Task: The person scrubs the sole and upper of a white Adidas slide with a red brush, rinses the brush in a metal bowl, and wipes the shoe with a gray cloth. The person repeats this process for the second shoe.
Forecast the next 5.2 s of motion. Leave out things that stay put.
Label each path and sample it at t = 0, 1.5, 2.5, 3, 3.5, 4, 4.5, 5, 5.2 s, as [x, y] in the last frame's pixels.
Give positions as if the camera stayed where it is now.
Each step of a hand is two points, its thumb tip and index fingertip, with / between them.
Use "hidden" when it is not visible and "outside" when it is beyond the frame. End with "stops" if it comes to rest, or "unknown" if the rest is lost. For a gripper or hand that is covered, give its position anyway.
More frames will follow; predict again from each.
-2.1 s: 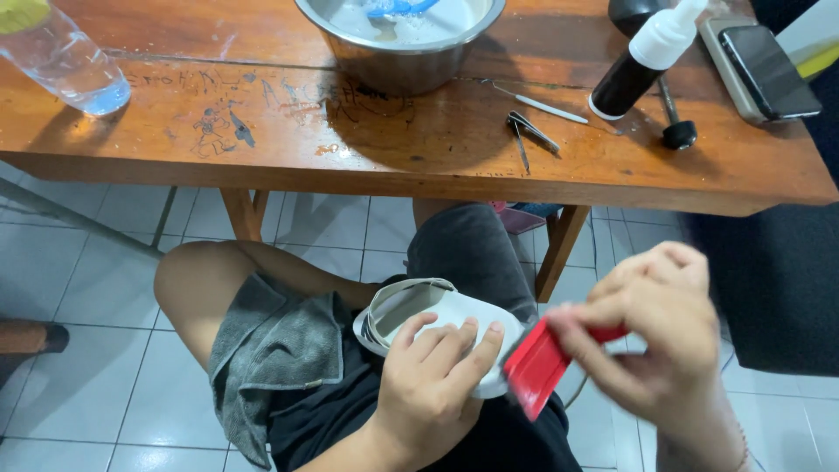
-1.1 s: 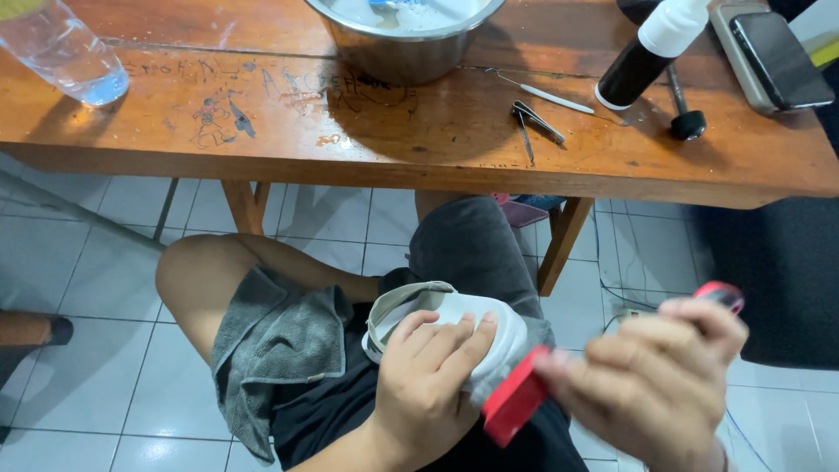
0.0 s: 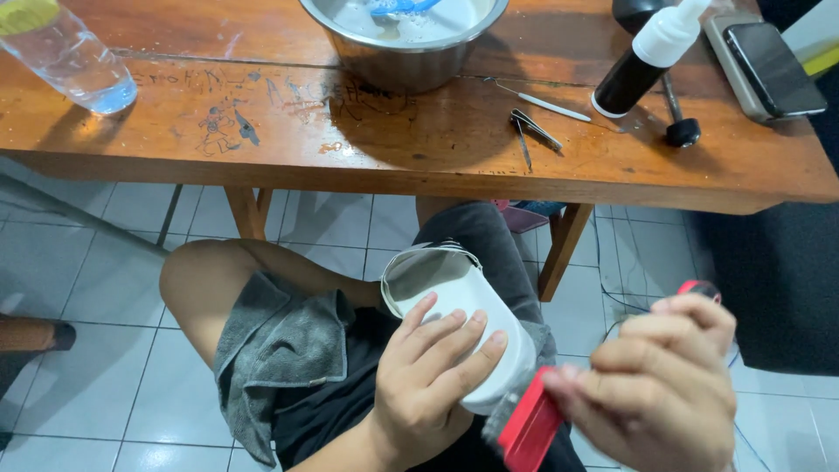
white Adidas slide: [459, 321] [481, 340] [484, 342] [486, 340] [482, 337] stops
red scrub brush: [548, 404] [577, 344] [581, 392] [577, 336] [576, 347] [576, 397] [564, 414] [568, 393] [563, 325]
left hand: [465, 369]/[501, 344] [475, 426]/[512, 400] [482, 441]/[503, 405] [470, 456]/[500, 409] [478, 440]/[495, 411] outside/[490, 400] [448, 433]/[485, 394] [453, 443]/[488, 391] [459, 449]/[484, 388]
right hand: [546, 358]/[577, 372] [560, 317]/[582, 329] [566, 331]/[585, 342] [570, 319]/[582, 328] [568, 330]/[581, 338] [559, 350]/[581, 354] [552, 360]/[570, 366] [554, 339]/[569, 346] [551, 312]/[565, 323]

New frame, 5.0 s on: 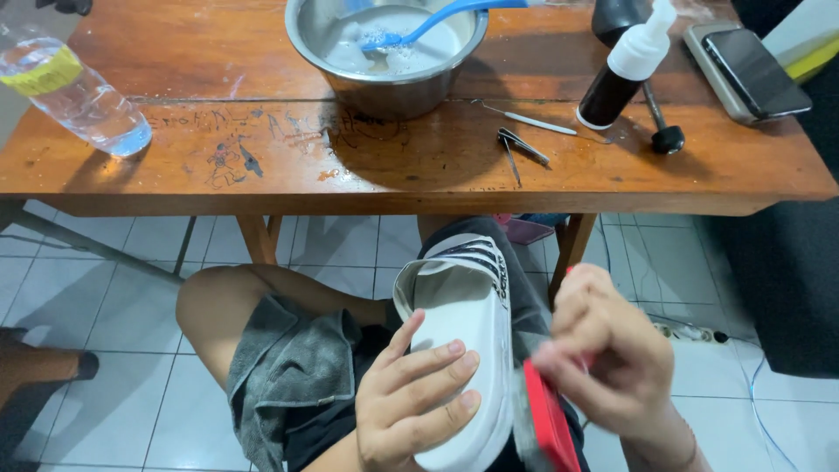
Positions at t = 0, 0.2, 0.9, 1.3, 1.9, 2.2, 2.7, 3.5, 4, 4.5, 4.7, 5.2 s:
white Adidas slide: [461, 347] [462, 348] [458, 348] [457, 347] [438, 336] [433, 335] [432, 324] [444, 342] [435, 339] [438, 332] [446, 343] [428, 328]
red scrub brush: [553, 397] [546, 329] [540, 348] [538, 351] [519, 368] [521, 350] [520, 379] [528, 310] [524, 361] [539, 369] [531, 320] [536, 316]
left hand: [437, 451]/[474, 399] [443, 457]/[470, 396] [450, 448]/[474, 397] [459, 407]/[474, 384] [441, 375]/[470, 350] [449, 370]/[465, 344] [440, 363]/[461, 338] [451, 402]/[463, 370] [446, 388]/[475, 364] [450, 389]/[480, 369] [453, 395]/[480, 382] [434, 366]/[472, 341]
right hand: [537, 344]/[553, 350] [533, 317]/[549, 328] [522, 306]/[538, 314] [515, 303]/[533, 314] [508, 330]/[535, 341] [514, 323]/[536, 331] [531, 317]/[553, 335] [515, 289]/[528, 298] [509, 326]/[540, 337] [522, 308]/[550, 319] [513, 286]/[530, 293] [524, 301]/[544, 311]

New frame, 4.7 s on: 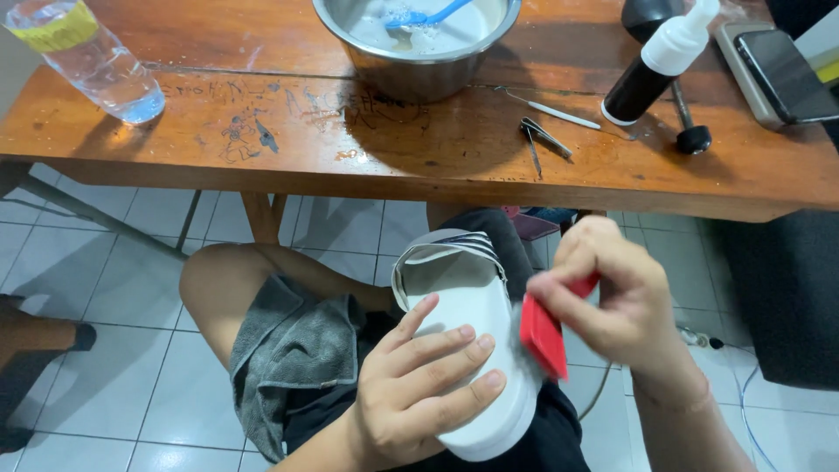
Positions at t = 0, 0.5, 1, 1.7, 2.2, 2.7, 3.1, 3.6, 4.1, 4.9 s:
white Adidas slide: [463, 338] [444, 322] [427, 327] [425, 329] [432, 335] [438, 337] [441, 335] [443, 331] [457, 333] [461, 338]
red scrub brush: [551, 321] [553, 317] [521, 347] [540, 315] [544, 316] [531, 339] [530, 359] [567, 299] [563, 376] [562, 379]
left hand: [468, 392]/[496, 380] [448, 361]/[488, 338] [453, 353]/[481, 323] [457, 352]/[480, 325] [465, 353]/[477, 327] [461, 360]/[480, 330] [475, 366]/[479, 331] [457, 367]/[483, 338] [464, 401]/[482, 369] [461, 424]/[486, 383]
right hand: [533, 285]/[551, 293] [546, 302]/[566, 313] [518, 315]/[549, 336] [535, 280]/[560, 298] [539, 308]/[564, 317] [533, 321]/[562, 335] [537, 327]/[561, 343] [576, 285]/[595, 303] [553, 313]/[565, 320] [538, 305]/[553, 320]

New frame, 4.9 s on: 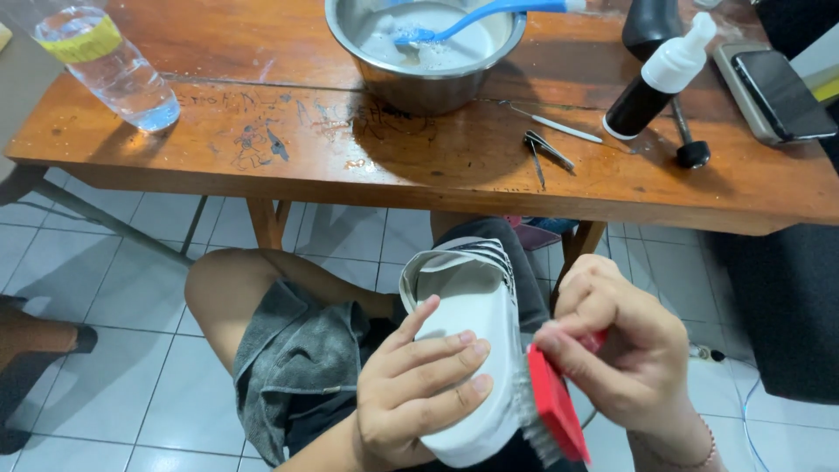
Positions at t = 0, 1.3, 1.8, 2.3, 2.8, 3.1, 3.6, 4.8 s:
white Adidas slide: [463, 345] [384, 325] [382, 318] [387, 317] [384, 310] [393, 307] [414, 306] [441, 314]
red scrub brush: [561, 384] [464, 45] outside [476, 21] [456, 124] [456, 135] stops
small gray cloth: [522, 389] [522, 389] [522, 389] [522, 389] [522, 389] [522, 389] [512, 355] [574, 304]
left hand: [462, 430]/[487, 390] [390, 367]/[422, 338] [400, 352]/[420, 327] [408, 350]/[424, 326] [395, 338]/[419, 319] [402, 334]/[422, 315] [417, 339]/[437, 321] [469, 370]/[461, 331]
right hand: [539, 314]/[554, 329] [470, 38]/[460, 41] outside unknown

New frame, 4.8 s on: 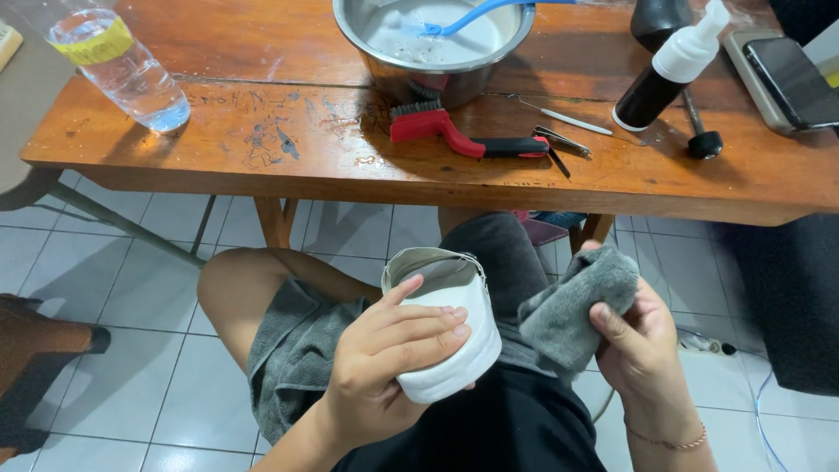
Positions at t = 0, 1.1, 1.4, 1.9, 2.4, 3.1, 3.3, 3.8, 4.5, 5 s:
white Adidas slide: [443, 321] [463, 327] [454, 321] [450, 337] [466, 348] [465, 337] [475, 345] [451, 332] [430, 337] [436, 332]
small gray cloth: [579, 309] [536, 340] [515, 355] [521, 337] [521, 309] [589, 349] [548, 341] [508, 398] [495, 369] [491, 377]
left hand: [472, 378]/[464, 338] [477, 361]/[496, 351] [478, 370]/[496, 348] [478, 361]/[496, 336] [467, 384]/[505, 356] [459, 397]/[462, 373] [466, 401]/[482, 383] [468, 355]/[485, 342] [467, 365]/[480, 334] [469, 349]/[481, 332]
right hand: [595, 310]/[595, 253] [551, 358]/[522, 344] [477, 411]/[456, 399] [515, 353]/[507, 341] [537, 302]/[519, 306] [634, 331]/[610, 328] [548, 337]/[538, 332] [514, 457]/[502, 457] [496, 435]/[495, 414] [454, 455]/[461, 442]

